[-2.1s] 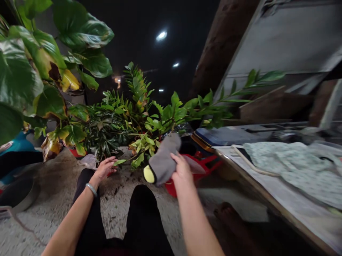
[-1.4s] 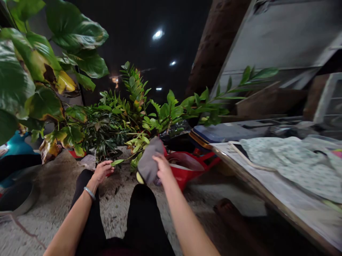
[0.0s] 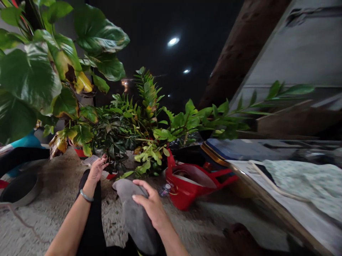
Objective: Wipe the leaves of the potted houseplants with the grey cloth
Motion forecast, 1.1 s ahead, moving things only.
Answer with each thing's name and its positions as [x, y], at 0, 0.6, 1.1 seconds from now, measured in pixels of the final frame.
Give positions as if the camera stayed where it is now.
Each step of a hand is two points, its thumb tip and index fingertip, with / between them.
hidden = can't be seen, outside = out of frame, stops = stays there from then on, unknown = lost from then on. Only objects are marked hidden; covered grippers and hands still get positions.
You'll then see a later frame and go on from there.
grey cloth with yellow patch: [137, 215] [128, 193] [114, 197]
right hand: [137, 192]/[136, 180] [129, 170]/[133, 158] [115, 184]/[115, 169]

